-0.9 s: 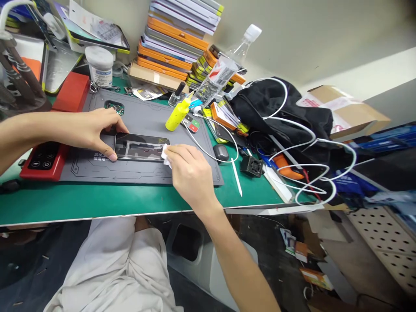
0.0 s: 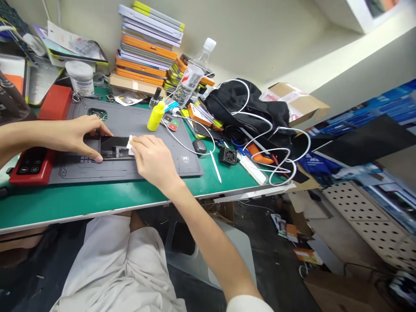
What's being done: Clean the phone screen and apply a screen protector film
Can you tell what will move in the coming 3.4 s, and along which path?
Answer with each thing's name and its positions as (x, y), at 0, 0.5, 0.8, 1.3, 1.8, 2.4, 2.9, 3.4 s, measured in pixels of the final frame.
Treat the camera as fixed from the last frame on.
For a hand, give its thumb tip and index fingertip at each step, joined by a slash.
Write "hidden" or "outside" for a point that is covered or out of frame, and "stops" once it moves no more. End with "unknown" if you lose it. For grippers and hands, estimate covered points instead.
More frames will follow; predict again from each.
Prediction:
white cleaning wipe: (131, 145) (125, 145) (144, 145) (114, 139) (119, 142) (140, 139) (120, 141) (141, 144)
left hand: (104, 160)/(108, 136) (106, 115)/(110, 133) (104, 113)/(107, 134) (102, 111)/(105, 133) (99, 111)/(103, 132) unknown
right hand: (133, 147)/(129, 144) (124, 145)/(121, 140) (145, 147)/(138, 140) (117, 143)/(112, 133) (109, 148)/(115, 135) (129, 150)/(139, 135) (105, 159)/(117, 140) (134, 153)/(139, 140)

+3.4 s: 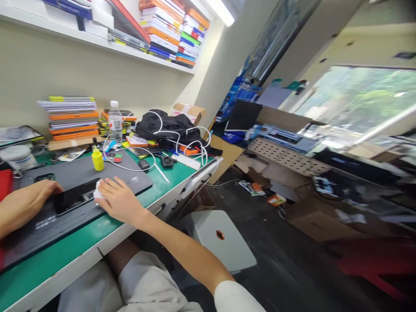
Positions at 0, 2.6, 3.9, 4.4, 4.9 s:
white cleaning wipe: (98, 190) (93, 188) (84, 190) (86, 188) (92, 186)
right hand: (93, 200)/(96, 187) (91, 195)/(93, 177) (80, 197)/(85, 183) (80, 193)/(85, 175) (79, 197)/(87, 171)

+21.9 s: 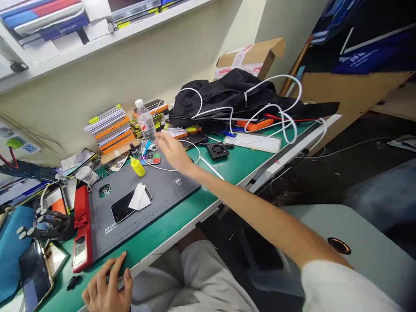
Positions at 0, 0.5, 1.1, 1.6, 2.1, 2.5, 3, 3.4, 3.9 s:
white cleaning wipe: (139, 198) (137, 197) (142, 195) (146, 197) (144, 194) (146, 196) (137, 200) (148, 194) (124, 220)
left hand: (122, 263)/(120, 252) (121, 263)/(123, 253) (103, 237)/(112, 229) (134, 207)/(132, 196) (137, 211)/(133, 195) (133, 216)/(131, 195) (115, 199)/(121, 186) (103, 194)/(119, 187) (93, 190)/(116, 188)
right hand: (154, 138)/(151, 136) (136, 214)/(131, 199) (140, 210)/(137, 196) (146, 201)/(144, 200) (141, 204)/(141, 190) (140, 207)/(141, 190) (127, 217)/(132, 193) (141, 208)/(143, 190) (120, 247)/(123, 216)

